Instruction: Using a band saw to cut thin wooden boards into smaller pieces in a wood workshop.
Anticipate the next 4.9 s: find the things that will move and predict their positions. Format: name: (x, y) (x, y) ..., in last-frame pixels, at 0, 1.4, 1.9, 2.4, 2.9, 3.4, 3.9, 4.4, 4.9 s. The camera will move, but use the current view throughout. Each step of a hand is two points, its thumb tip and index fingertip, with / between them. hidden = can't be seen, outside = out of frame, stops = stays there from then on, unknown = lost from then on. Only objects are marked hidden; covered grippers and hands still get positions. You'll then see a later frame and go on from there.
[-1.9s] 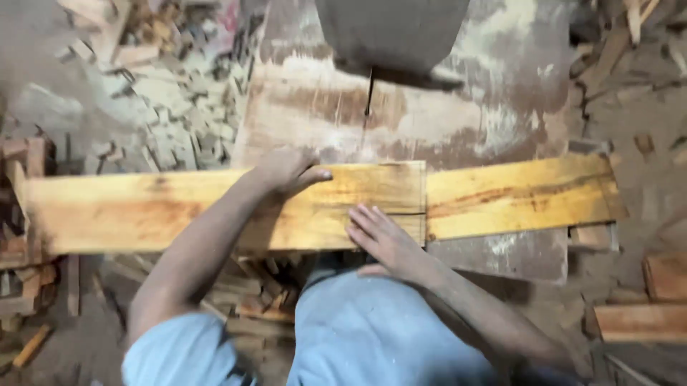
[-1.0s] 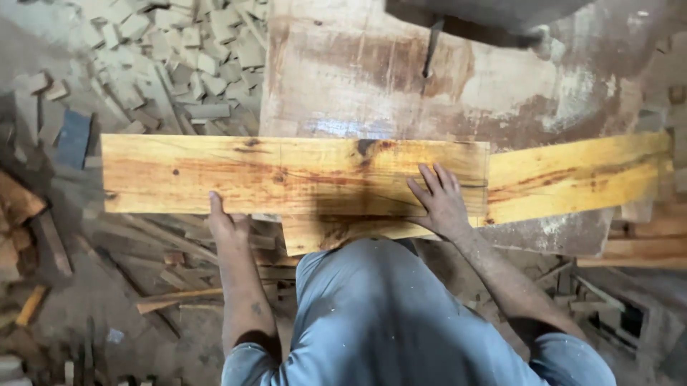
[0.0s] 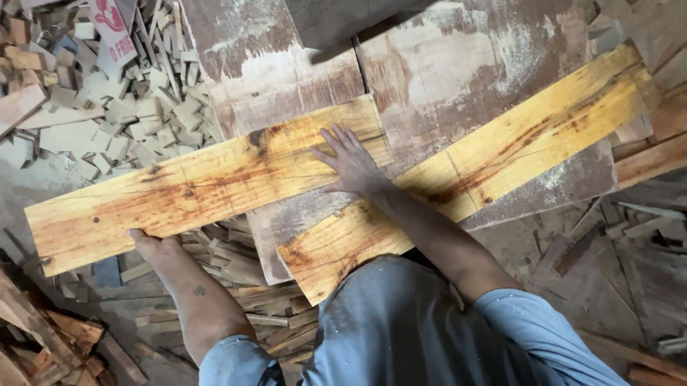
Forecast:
yellow wooden board with dark knot: (213, 184) (224, 172) (234, 172) (247, 169) (251, 168) (250, 167) (250, 164) stops
left hand: (123, 226)/(136, 206) (135, 217)/(148, 196) (139, 221)/(152, 201) (149, 220)/(163, 202) (147, 220)/(160, 202) (146, 222)/(158, 203) (145, 226)/(156, 207) (146, 224)/(158, 205) (142, 220)/(156, 200)
right hand: (322, 193)/(311, 147) (328, 189)/(319, 143) (335, 188)/(325, 144) (337, 186)/(329, 141) (338, 187)/(331, 140) (339, 187)/(330, 140) (339, 182)/(329, 134) (338, 178)/(328, 132) (340, 175)/(328, 128)

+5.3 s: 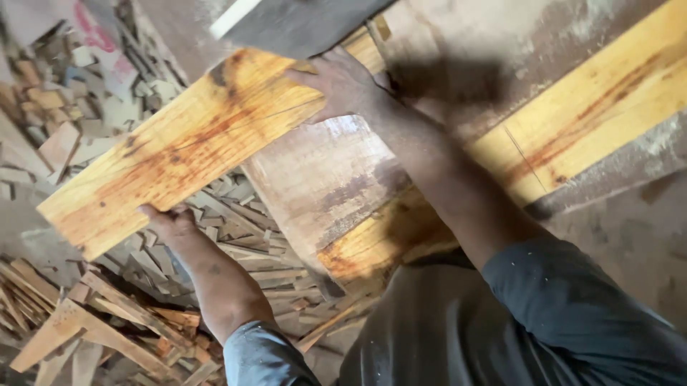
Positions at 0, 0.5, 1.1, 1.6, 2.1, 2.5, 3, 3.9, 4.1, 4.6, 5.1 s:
yellow wooden board with dark knot: (215, 131) (211, 158) (163, 200) (231, 208) (297, 206) (294, 216) (296, 238) (338, 192) (340, 192) (319, 188) (353, 188)
yellow wooden board with cracked end: (528, 153) (528, 153) (528, 153) (528, 153) (528, 153) (376, 90) (422, 98) (288, 122) (276, 133) (268, 122) (263, 104)
left hand: (139, 207)/(148, 191) (168, 213)/(177, 201) (153, 253)/(161, 234) (217, 265)/(219, 245) (257, 251)/(264, 235) (270, 245)/(285, 223) (267, 259)/(277, 244) (322, 217)/(341, 210) (323, 217)/(341, 209) (312, 210)/(326, 200) (345, 220)/(360, 214)
right hand: (311, 131)/(288, 71) (320, 141)/(300, 96) (341, 148)/(322, 99) (458, 77)/(472, 42) (468, 78)/(484, 48) (564, 10)/outside outside/(681, 9) (497, 44)/(536, 5) (401, 129)/(395, 75) (383, 123)/(369, 78) (382, 95)/(369, 40)

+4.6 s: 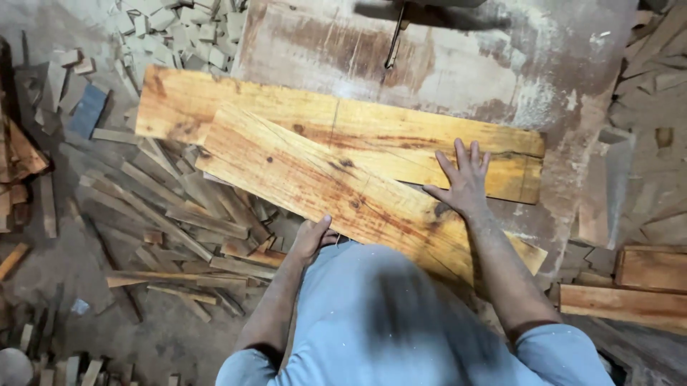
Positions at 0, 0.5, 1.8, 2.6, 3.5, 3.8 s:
yellow wooden board with dark knot: (365, 200) (385, 218) (414, 207) stops
yellow wooden board with cracked end: (341, 131) (358, 114) (383, 102) (380, 70) (384, 61) (382, 58)
left hand: (328, 216)/(339, 216) (345, 241)/(355, 245) (324, 153)/(318, 103) (340, 133)/(345, 76) (343, 132)/(351, 75) (343, 131)/(352, 73)
right hand: (425, 189)/(438, 154) (436, 171)/(453, 132) (431, 169)/(455, 124) (445, 158)/(476, 118) (449, 158)/(483, 118) (450, 157)/(483, 119)

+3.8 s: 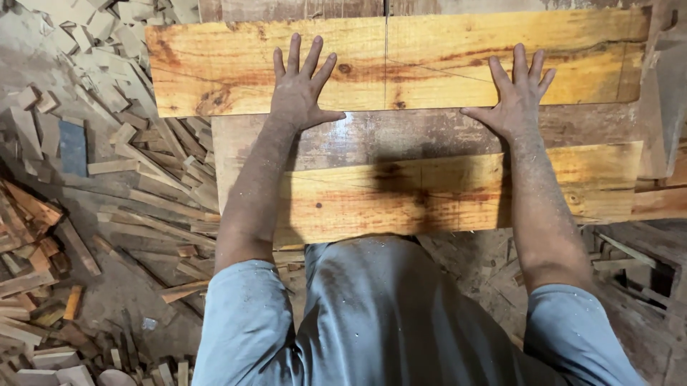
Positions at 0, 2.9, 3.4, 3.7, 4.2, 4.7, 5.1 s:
yellow wooden board with cracked end: (395, 62) (420, 44) (410, 46) (487, 23) (482, 13) (493, 48) (483, 85)
short yellow board with brown knots: hidden hidden hidden (261, 47) (293, 234) (380, 203) (382, 217)
left hand: (342, 121)/(334, 53) (355, 71)/(345, 35) (186, 36)/(157, 24) (141, 86)/(144, 78) (200, 309)/(206, 289) (300, 233)/(287, 220) (429, 136)/(418, 102)
right hand: (463, 113)/(493, 61) (479, 87)/(518, 36) (480, 93)/(516, 42) (455, 64)/(482, 5) outside (479, 36)/outside (532, 95)/(562, 45)

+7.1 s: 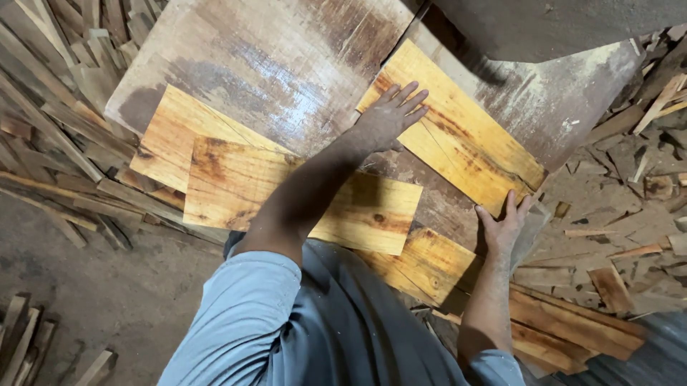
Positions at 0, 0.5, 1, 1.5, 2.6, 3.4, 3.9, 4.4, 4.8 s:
yellow wooden board with cracked end: (451, 131) (453, 128) (452, 127) (452, 120) (231, 15) (261, 21) (262, 16) (265, 15) (268, 13)
left hand: (399, 153)/(427, 105) (404, 151)/(430, 104) (407, 151)/(424, 105) (382, 142)/(362, 104) outside outside outside outside outside
right hand: (477, 209)/(513, 190) (481, 208)/(518, 189) (483, 201)/(516, 182) (485, 192)/(516, 172) (301, 117)/(330, 89) (277, 92)/(302, 42) (274, 87)/(302, 40) (276, 85)/(305, 39) (278, 86)/(309, 38)

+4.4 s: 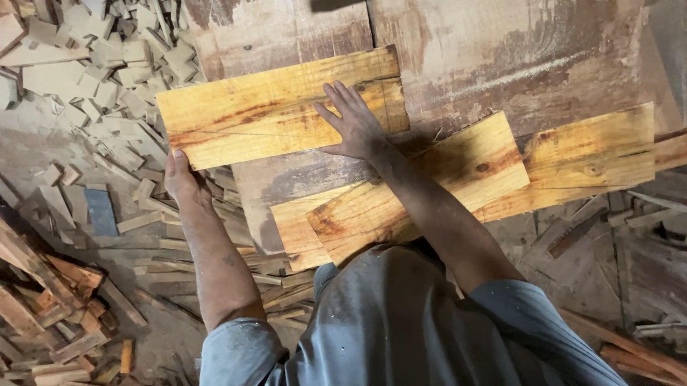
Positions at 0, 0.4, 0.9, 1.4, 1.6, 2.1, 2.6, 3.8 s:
yellow wooden board with cracked end: (284, 108) (285, 105) (288, 104) (289, 101) (288, 98) (291, 93) (287, 88) (298, 110)
left hand: (177, 152)/(176, 142) (178, 151)/(179, 143) (179, 155)/(178, 144) (178, 154)/(178, 143) (177, 152)/(176, 141) (174, 150)/(177, 138) (171, 148)/(173, 136) (179, 168)/(181, 155)
right hand: (322, 150)/(316, 103) (324, 150)/(317, 100) (325, 150)/(318, 98) (325, 147)/(317, 96) (323, 147)/(316, 95) (325, 142)/(317, 90) (325, 136)/(317, 87) (336, 159)/(332, 109)

